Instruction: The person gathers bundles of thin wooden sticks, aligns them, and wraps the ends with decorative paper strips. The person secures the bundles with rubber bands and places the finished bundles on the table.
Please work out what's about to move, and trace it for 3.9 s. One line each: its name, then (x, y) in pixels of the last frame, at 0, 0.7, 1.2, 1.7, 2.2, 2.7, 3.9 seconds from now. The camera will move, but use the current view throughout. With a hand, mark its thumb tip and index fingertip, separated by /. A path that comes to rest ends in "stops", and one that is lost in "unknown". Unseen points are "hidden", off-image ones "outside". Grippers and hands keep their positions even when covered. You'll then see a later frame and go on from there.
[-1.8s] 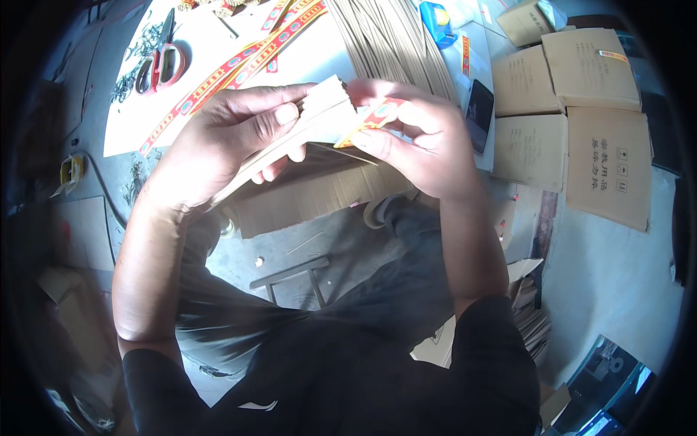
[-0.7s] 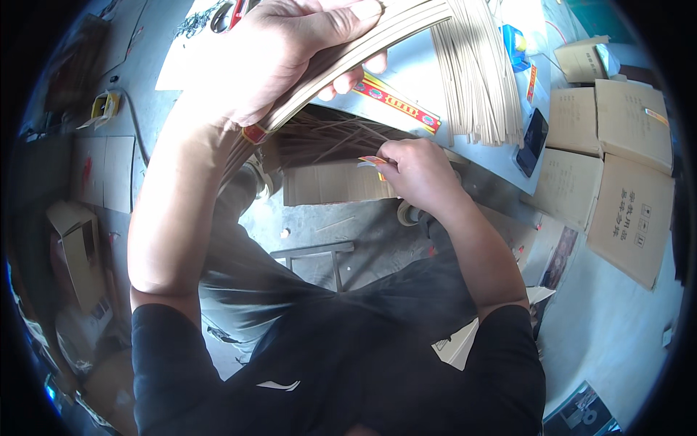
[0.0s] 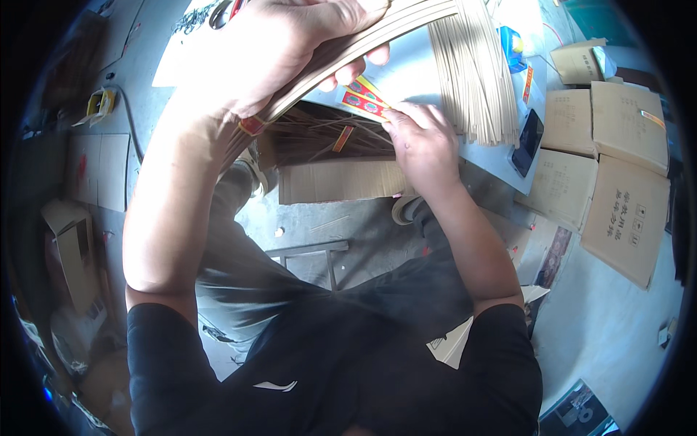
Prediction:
bundle of thin wooden sticks: (316, 72) (353, 73) (395, 93) (383, 98) (388, 97) (373, 101) (334, 114)
red and yellow paper strip with white back: (383, 111) (468, 84) (538, 110) (529, 108) (543, 125) (507, 142) (485, 137)
left hand: (368, 4)/(381, 17) (391, 35)/(408, 26) (430, 85)/(448, 60) (417, 85)/(432, 62) (428, 78)/(447, 60) (431, 82)/(451, 74) (437, 139)/(449, 103)
right hand: (390, 127)/(392, 109) (453, 87)/(449, 80) (480, 110)/(469, 98) (479, 115)/(466, 105) (482, 120)/(470, 111) (473, 147)/(471, 129) (482, 123)/(480, 121)

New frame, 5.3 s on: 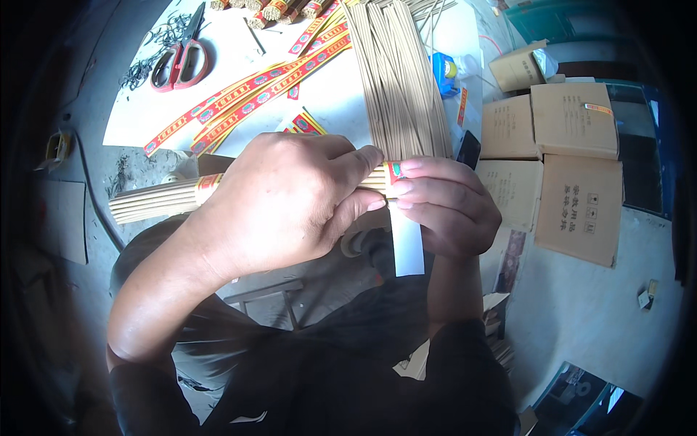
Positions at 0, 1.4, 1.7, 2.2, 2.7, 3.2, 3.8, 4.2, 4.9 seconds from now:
bundle of thin wooden sticks: (272, 187) (382, 192) (389, 208) (365, 218) (358, 208) (367, 200) (371, 193) (397, 132) outside
red and yellow paper strip with white back: (403, 209) (346, 84) stops
left hand: (374, 199)/(366, 164) (382, 219)/(393, 184) (388, 241)/(383, 229) (398, 222)/(385, 214) (382, 207)/(380, 188) (382, 225)/(393, 180) (373, 207)/(388, 171) (385, 264)/(392, 232) (451, 49)/(406, 62)
right hand: (392, 208)/(410, 203) (375, 177)/(367, 172) (399, 214)/(399, 215) (410, 152)/(391, 167) (397, 142)/(376, 150) (347, 201)/(347, 187) (354, 186)/(346, 189) (529, 108)/(524, 125) (432, 112)/(391, 91)

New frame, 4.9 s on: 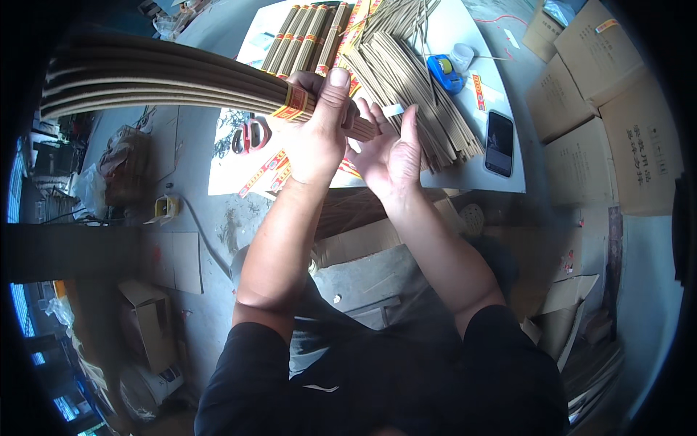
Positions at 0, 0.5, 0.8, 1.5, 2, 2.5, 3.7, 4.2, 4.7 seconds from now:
bundle of thin wooden sticks: (256, 93) (350, 96) (345, 97) (337, 98) (321, 135) (373, 221) (360, 214) (357, 218) (359, 227)
left hand: (340, 74)/(328, 97) (389, 113)/(376, 121) (384, 111)/(373, 121) (380, 104)/(368, 122) (262, 90)/(273, 128) (320, 168)/(355, 159) (398, 214)/(397, 203) (392, 212)/(391, 196) (395, 213)/(391, 204)
right hand: (416, 109)/(381, 108) (508, 117)/(497, 106) (509, 119)/(498, 108) (491, 122)/(481, 116) (374, 228)/(391, 87) (346, 261)/(362, 240) (356, 152)/(361, 171) (355, 161)/(356, 175) (358, 171)/(355, 181)

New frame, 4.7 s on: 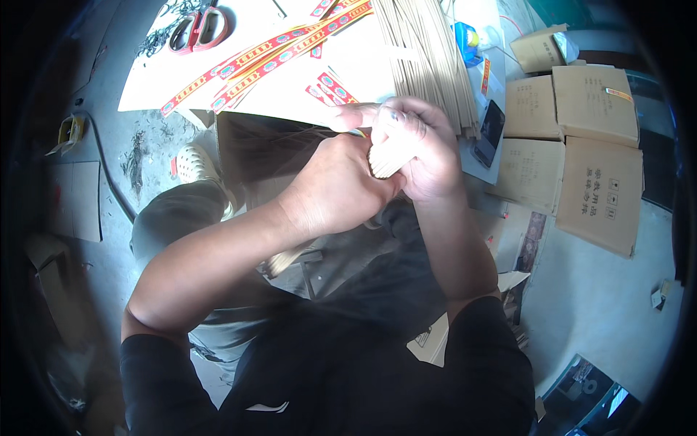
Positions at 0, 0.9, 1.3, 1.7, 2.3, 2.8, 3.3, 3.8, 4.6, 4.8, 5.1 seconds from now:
bundle of thin wooden sticks: (351, 191) (351, 190) (345, 187) (320, 158) (259, 110) (292, 116) (306, 119) (297, 118) (309, 112) (310, 111) (314, 114)
red and yellow paper strip with white back: (372, 53) (372, 53) (372, 53) (372, 53) (375, 44) (409, 80) (443, 66) (418, 92) (366, 71) (372, 66) (376, 85)
left hand: (398, 182)/(387, 166) (405, 167)/(400, 179) (398, 170)/(400, 163) (359, 114)/(367, 123) (263, 30)/(293, 49) (301, 42)/(322, 64) (326, 56)/(341, 72) (324, 54)/(337, 74) (315, 61)/(335, 72) (326, 71)/(336, 74) (336, 88)/(331, 92)
right hand: (386, 117)/(373, 128) (416, 122)/(393, 136) (401, 129)/(397, 150) (404, 35)/(385, 31) (380, 53)/(380, 49) (415, 82)/(405, 74) (449, 72)/(435, 58) (473, 115)/(417, 100) (378, 82)/(378, 79) (381, 80)/(375, 79) (387, 93)/(373, 89)

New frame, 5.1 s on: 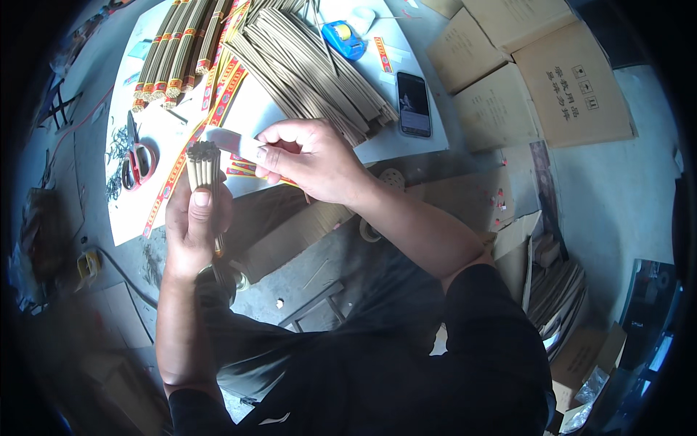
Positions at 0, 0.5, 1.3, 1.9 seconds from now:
bundle of thin wooden sticks: (210, 207) (244, 209) (279, 214) (280, 210)
red and yellow paper strip with white back: (253, 149) (290, 158) (336, 174) (324, 180)
left hand: (201, 190)/(222, 178) (238, 201)/(253, 186) (311, 201)/(306, 165) (285, 207)/(287, 162)
right hand: (257, 153)/(253, 153) (291, 165)/(288, 166) (345, 178)/(338, 180) (342, 187)/(337, 179)

